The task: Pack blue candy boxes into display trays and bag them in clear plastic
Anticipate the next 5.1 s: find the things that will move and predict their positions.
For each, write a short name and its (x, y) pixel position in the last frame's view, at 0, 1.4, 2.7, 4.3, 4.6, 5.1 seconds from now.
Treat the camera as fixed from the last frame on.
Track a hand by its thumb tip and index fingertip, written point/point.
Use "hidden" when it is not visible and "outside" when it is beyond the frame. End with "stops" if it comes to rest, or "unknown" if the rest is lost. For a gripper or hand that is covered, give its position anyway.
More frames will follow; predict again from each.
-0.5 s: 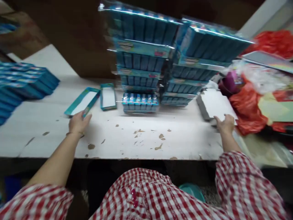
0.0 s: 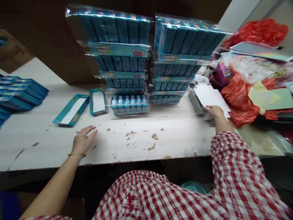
white and teal foldable cardboard tray: (212, 100) (97, 147) (98, 144) (99, 135) (96, 136) (90, 137)
left hand: (96, 130)/(96, 128) (83, 177)/(90, 170) (86, 161)/(84, 168) (103, 158)/(104, 160) (101, 157)/(103, 156) (98, 153)/(103, 148)
right hand: (205, 106)/(208, 108) (117, 163)/(107, 161) (118, 164)/(112, 155) (110, 156)/(106, 156) (111, 149)/(103, 148) (113, 152)/(99, 146)

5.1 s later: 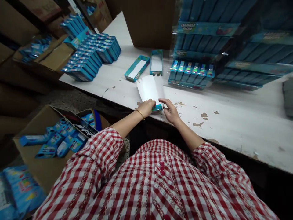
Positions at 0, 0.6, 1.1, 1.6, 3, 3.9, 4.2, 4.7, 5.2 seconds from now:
white and teal foldable cardboard tray: (151, 92) (147, 96) (147, 100) (150, 117) (158, 117) (151, 119) (151, 120) stops
left hand: (151, 108)/(154, 106) (155, 115)/(156, 115) (138, 87)/(134, 84) (138, 102)/(141, 98) (146, 101)/(146, 102) (144, 103)/(143, 99) (143, 103)/(140, 103) (142, 105)/(142, 102) (141, 103)/(143, 102)
right hand: (166, 110)/(158, 100) (165, 109)/(158, 101) (150, 95)/(145, 95) (152, 96)/(151, 97) (156, 100)/(156, 98) (151, 100)/(151, 90) (145, 99)/(150, 102) (148, 105)/(148, 104) (148, 101)/(147, 101)

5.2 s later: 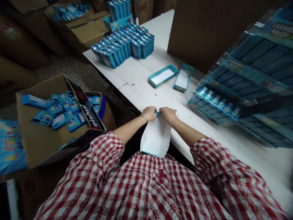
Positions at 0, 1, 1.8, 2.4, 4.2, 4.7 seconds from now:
white and teal foldable cardboard tray: (156, 135) (166, 111) (166, 113) (165, 115) (172, 70) (172, 70)
left hand: (155, 114)/(157, 113) (159, 120)/(163, 114) (163, 118)/(159, 114) (159, 110)/(160, 106) (168, 87)/(166, 84) (164, 119)/(165, 116)
right hand: (163, 114)/(161, 113) (181, 117)/(182, 116) (169, 122)/(171, 118) (175, 112)/(173, 109) unknown

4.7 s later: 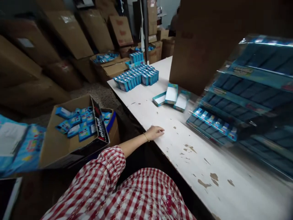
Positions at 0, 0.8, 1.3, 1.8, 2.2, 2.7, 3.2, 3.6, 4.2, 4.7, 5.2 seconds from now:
white and teal foldable cardboard tray: hidden (163, 134) (163, 133) (164, 133) (163, 129) (165, 128) (163, 124) (164, 124) (166, 124) (163, 126) (159, 148)
left hand: (163, 134)/(164, 132) (149, 136)/(145, 127) (152, 142)/(153, 142) (150, 138)/(151, 139) (157, 140)/(154, 142) (162, 142)/(159, 143) (163, 140)/(160, 142) (161, 138)/(161, 138) (160, 145)/(160, 144) (158, 117)/(158, 113) (154, 128)/(158, 125)

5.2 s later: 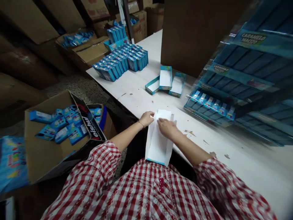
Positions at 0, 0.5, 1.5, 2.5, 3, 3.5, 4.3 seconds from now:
white and teal foldable cardboard tray: (160, 138) (163, 139) (161, 141) (160, 142) (160, 144) (160, 144) (165, 119)
left hand: (151, 119)/(155, 116) (157, 120)/(161, 119) (161, 118)/(160, 120) (159, 122)/(158, 121) (160, 121)/(158, 119) (158, 125)/(158, 118) (162, 128)/(159, 127)
right hand: (161, 127)/(157, 126) (173, 118)/(175, 117) (169, 121)/(167, 114) (167, 123)/(171, 110) (166, 118)/(166, 121) (164, 122)/(163, 120) (168, 131)/(170, 128)

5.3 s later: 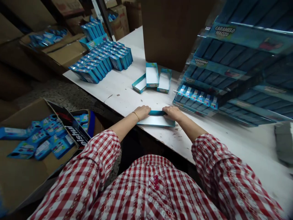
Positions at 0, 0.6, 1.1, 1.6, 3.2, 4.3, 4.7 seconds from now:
white and teal foldable cardboard tray: (157, 119) (145, 116) (140, 117) (116, 82) (113, 64) (117, 72) (121, 81)
bunch of four blue candy boxes: (120, 59) (120, 59) (120, 59) (120, 59) (124, 57) (121, 71) (121, 70)
left hand: (149, 114)/(149, 112) (136, 118)/(138, 114) (134, 117)/(136, 114) (114, 89)/(117, 87) (111, 47)/(115, 48) (118, 76)/(114, 72) (121, 86)/(121, 80)
right hand: (165, 115)/(164, 112) (163, 120)/(163, 114) (145, 119)/(148, 109) (127, 75)/(127, 70) (130, 50)/(131, 53) (120, 62)/(121, 56) (126, 52)/(130, 51)

